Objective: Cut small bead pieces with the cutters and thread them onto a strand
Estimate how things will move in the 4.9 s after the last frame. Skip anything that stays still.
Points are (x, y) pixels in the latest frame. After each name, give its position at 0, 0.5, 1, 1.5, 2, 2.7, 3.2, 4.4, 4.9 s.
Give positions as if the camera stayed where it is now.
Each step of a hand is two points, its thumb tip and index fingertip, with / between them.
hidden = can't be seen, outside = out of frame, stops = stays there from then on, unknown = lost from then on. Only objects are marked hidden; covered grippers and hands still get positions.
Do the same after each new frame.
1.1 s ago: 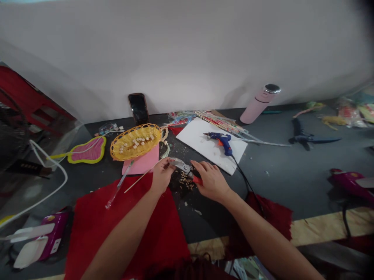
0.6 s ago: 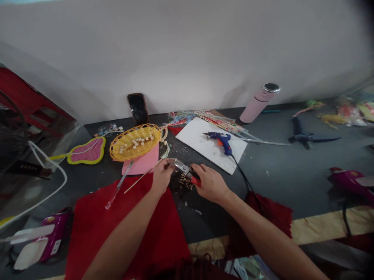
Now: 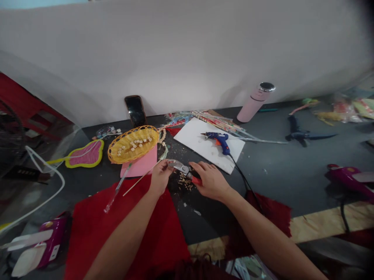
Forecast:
red-handled metal cutters: (188, 173) (187, 172) (188, 172) (188, 173) (190, 170) (189, 171) (192, 164) (188, 169) (188, 168)
left hand: (174, 166)/(176, 164) (174, 164)/(175, 162) (175, 166)/(176, 163) (175, 166)/(176, 164) (172, 163)/(174, 157) (173, 164)/(175, 163) unknown
right hand: (196, 181)/(189, 164) (194, 180)/(189, 164) (196, 181)/(190, 164) (196, 181)/(189, 166) (203, 175)/(194, 159) (202, 173)/(195, 170) (202, 172)/(198, 166) (195, 176)/(191, 172) (195, 175)/(191, 172)

